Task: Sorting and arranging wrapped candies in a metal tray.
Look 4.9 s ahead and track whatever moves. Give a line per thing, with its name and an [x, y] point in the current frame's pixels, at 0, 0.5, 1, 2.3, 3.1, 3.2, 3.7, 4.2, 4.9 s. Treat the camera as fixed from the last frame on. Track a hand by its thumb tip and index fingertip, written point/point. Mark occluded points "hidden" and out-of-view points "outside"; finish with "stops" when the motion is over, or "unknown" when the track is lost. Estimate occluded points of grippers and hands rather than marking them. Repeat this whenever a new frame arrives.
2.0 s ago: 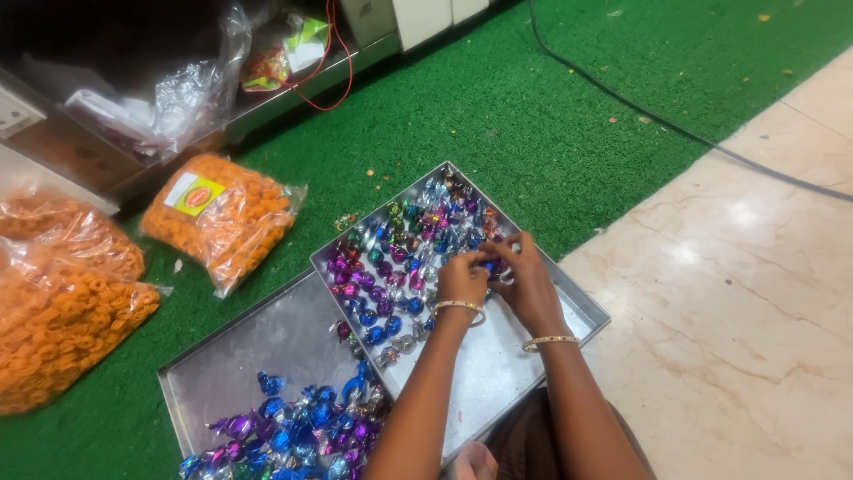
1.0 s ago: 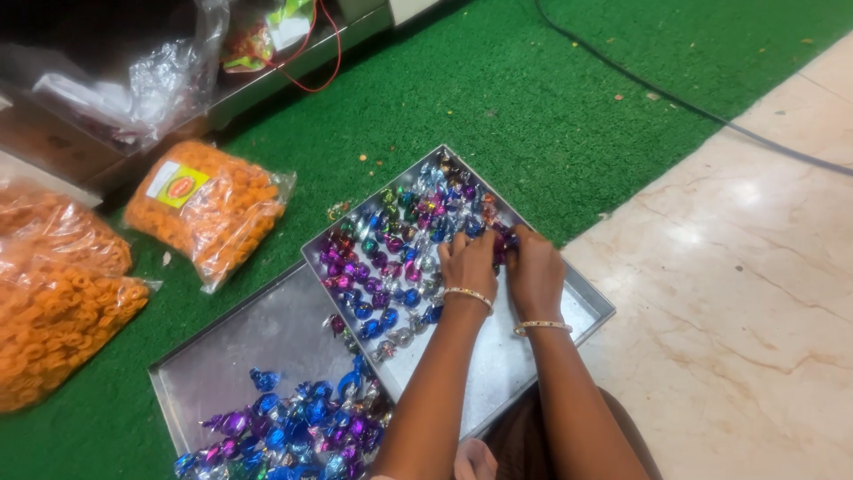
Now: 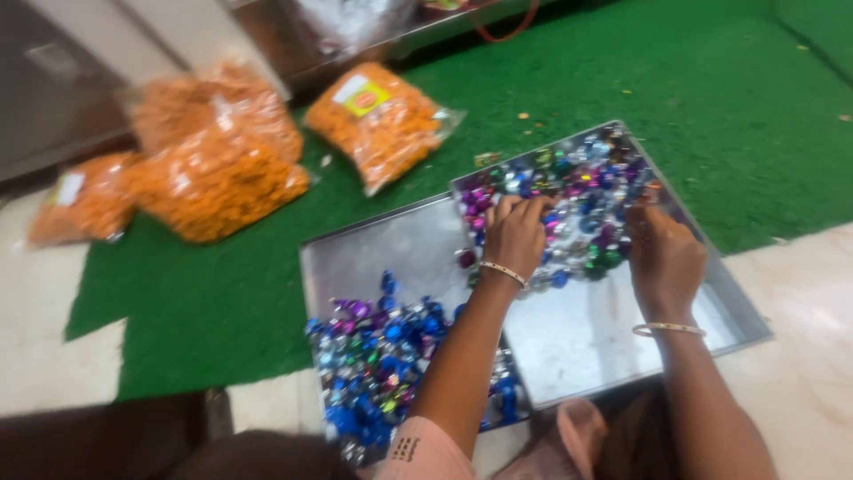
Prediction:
bunch of blue wrapped candies: hidden hidden hidden [401, 356] [401, 356] [390, 314] [399, 303] [411, 276] [424, 272]
left hand: [540, 226]/[552, 202] [414, 282]/[401, 265] [421, 343]/[406, 295] [406, 422]/[386, 315] [389, 344]/[383, 275] [392, 354]/[386, 280] [388, 308]/[394, 287] [425, 288]/[416, 262] [428, 279]/[429, 263]
right hand: [637, 232]/[633, 212] [432, 371]/[416, 300] [422, 385]/[400, 312] [421, 416]/[390, 329] [418, 364]/[390, 284] [418, 361]/[391, 288] [405, 326]/[389, 291] [409, 292]/[397, 263] [427, 270]/[421, 254]

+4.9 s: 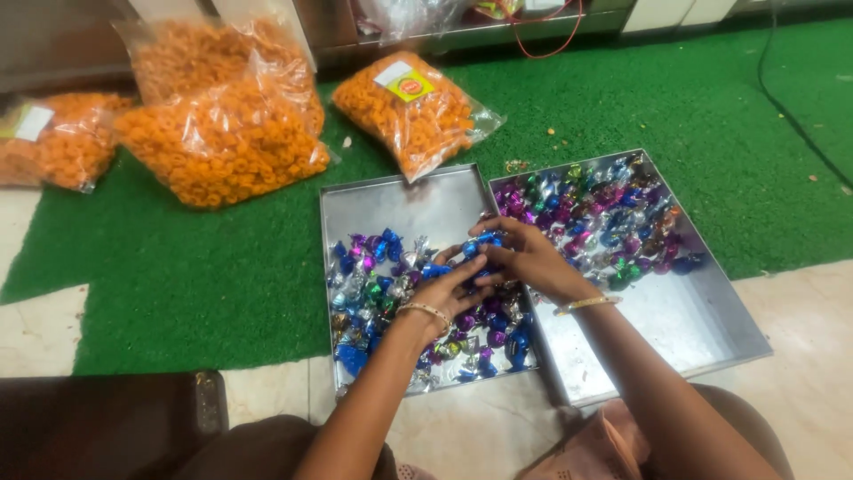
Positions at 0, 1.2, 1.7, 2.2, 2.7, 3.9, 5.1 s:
bunch of blue wrapped candies: [477, 253] [478, 294] [520, 280] [547, 292] [544, 295] [564, 294] [595, 276]
left hand: [480, 261]/[468, 249] [501, 301]/[495, 277] [539, 299]/[532, 266] [569, 269]/[561, 268] [546, 265]/[545, 271] [492, 257]/[491, 236] [606, 251]/[583, 216]
right hand: [484, 251]/[475, 236] [535, 319]/[539, 300] [553, 285]/[544, 261] [576, 293]/[579, 280] [565, 314]/[561, 296] [589, 280]/[597, 260] [601, 292]/[599, 258]

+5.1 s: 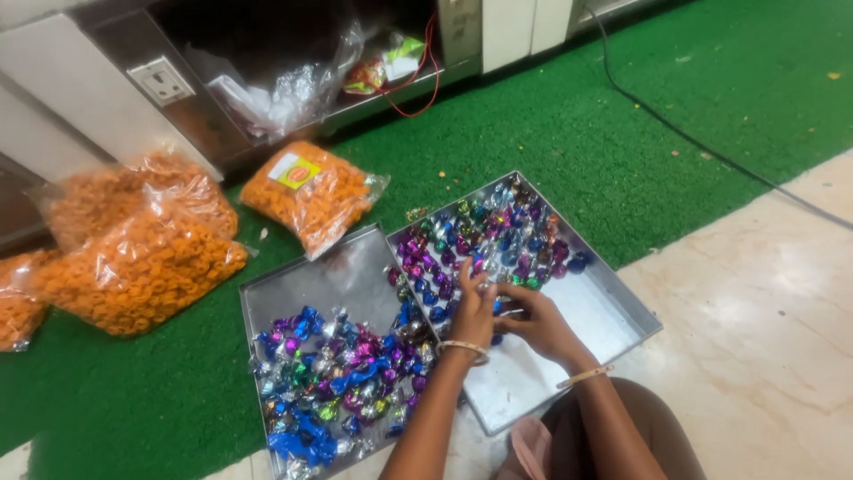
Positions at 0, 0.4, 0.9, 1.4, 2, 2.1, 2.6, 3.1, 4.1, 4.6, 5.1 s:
bunch of blue wrapped candies: [490, 309] [472, 332] stops
bunch of blue and silver wrapped candies: hidden hidden hidden hidden [301, 337] [301, 337] [310, 347] [309, 349] [329, 356] [339, 348] [342, 342]
left hand: [492, 284]/[468, 257] [448, 274]/[456, 270] [384, 343]/[375, 322] [385, 375]/[367, 335] [321, 402]/[265, 337] [326, 393]/[266, 340] [328, 380]/[301, 332] [276, 348]/[261, 331] [329, 381]/[321, 344] [325, 360]/[339, 335] [341, 345]/[343, 327]
right hand: [493, 324]/[487, 292] [512, 320]/[525, 302] [512, 320]/[511, 310] [430, 312]/[408, 298] [325, 384]/[299, 314] [317, 368]/[302, 301] [328, 370]/[296, 326] [350, 353]/[333, 337] [354, 362]/[333, 341] [356, 345]/[345, 326] [365, 343]/[357, 324]

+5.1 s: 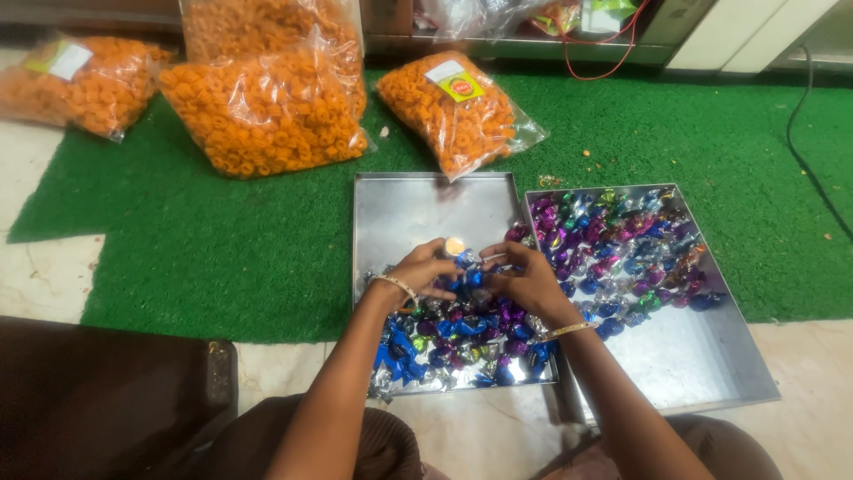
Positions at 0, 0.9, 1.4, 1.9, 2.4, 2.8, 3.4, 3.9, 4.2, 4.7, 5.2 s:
bunch of blue and silver wrapped candies: [462, 267] [491, 282] [579, 333] [640, 321] [693, 285] [688, 272] [696, 281] [688, 319] [667, 317] stops
left hand: [461, 269]/[459, 252] [519, 296]/[494, 295] [597, 351]/[587, 332] [654, 339]/[645, 315] [698, 302]/[698, 269] [692, 280]/[699, 272] [704, 288]/[713, 277] [676, 284]/[683, 276] [632, 263]/[634, 258] [482, 263]/[481, 256] [432, 302]/[428, 273]
right hand: [488, 279]/[483, 256] [641, 303]/[640, 290] [663, 307]/[668, 295] [673, 292]/[671, 294] [694, 295]/[707, 281] [680, 320]/[692, 306] [679, 314]/[708, 278] [692, 323]/[696, 312] [714, 328]/[711, 298] [620, 278]/[616, 261] [454, 302]/[449, 250]

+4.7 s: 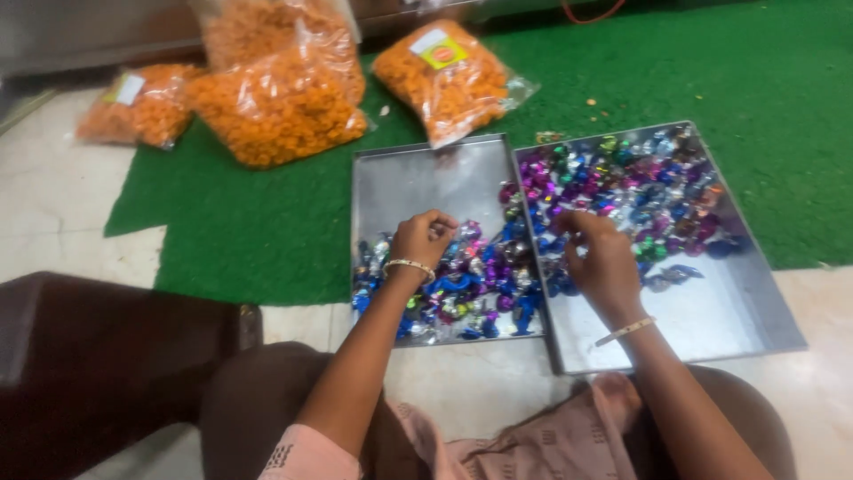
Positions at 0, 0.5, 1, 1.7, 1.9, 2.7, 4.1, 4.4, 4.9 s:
bunch of purple wrapped candies: hidden hidden hidden hidden [433, 245] [430, 224] [467, 213] [492, 211] [489, 242]
handful of mixed foil candies: hidden hidden hidden hidden hidden hidden [445, 245] [447, 239] [429, 232]
left hand: [453, 233]/[453, 226] [414, 273]/[411, 246] [391, 278]/[374, 237] [399, 253]/[399, 235] [417, 256]/[410, 234] [439, 239]/[426, 221] [461, 266]/[464, 243] [461, 251]/[466, 232] [440, 232]/[433, 225]
right hand: [575, 235]/[568, 218] [430, 271]/[422, 223] [431, 283]/[419, 237] [432, 276]/[424, 246] [434, 273]/[423, 244] [423, 245]/[416, 209] [473, 198]/[456, 204] [495, 197]/[474, 207] [469, 241]/[484, 244]

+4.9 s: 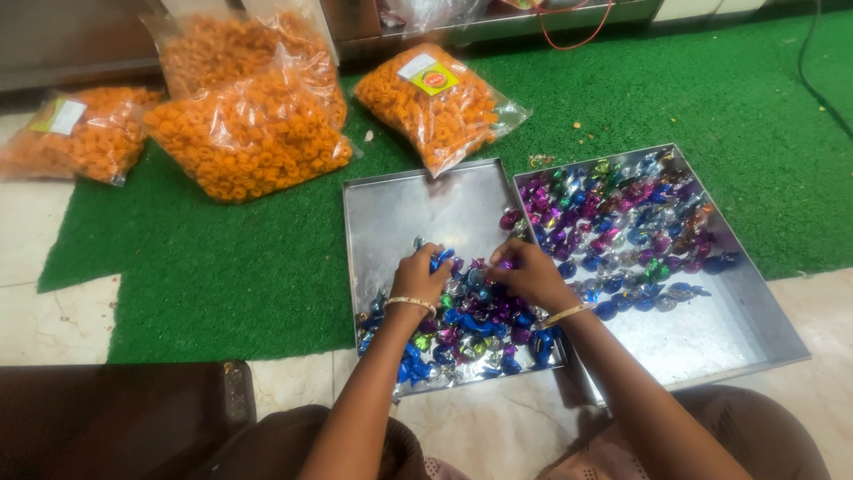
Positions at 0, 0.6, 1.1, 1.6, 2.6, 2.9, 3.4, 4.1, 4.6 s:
bunch of purple wrapped candies: [504, 265] [503, 254] [477, 271] [484, 277] [517, 283] [555, 279] [743, 270] [759, 270] [757, 272]
handful of mixed foil candies: [440, 259] [421, 268] [433, 272] [417, 284] [484, 294] [493, 309] [593, 281] [705, 312] [750, 249]
left hand: [452, 258]/[442, 251] [430, 274]/[421, 268] [448, 285]/[432, 266] [434, 276]/[407, 276] [501, 309]/[484, 258] [505, 295]/[481, 264] [593, 257]/[597, 247] [712, 301]/[720, 294] [754, 251]/[731, 216]
right hand: [484, 267]/[498, 268] [480, 259]/[488, 261] [477, 294]/[467, 257] [484, 299]/[486, 273] [509, 314]/[504, 272] [549, 291]/[544, 258] [730, 271]/[728, 262] [760, 283]/[758, 253] [776, 260]/[776, 238]

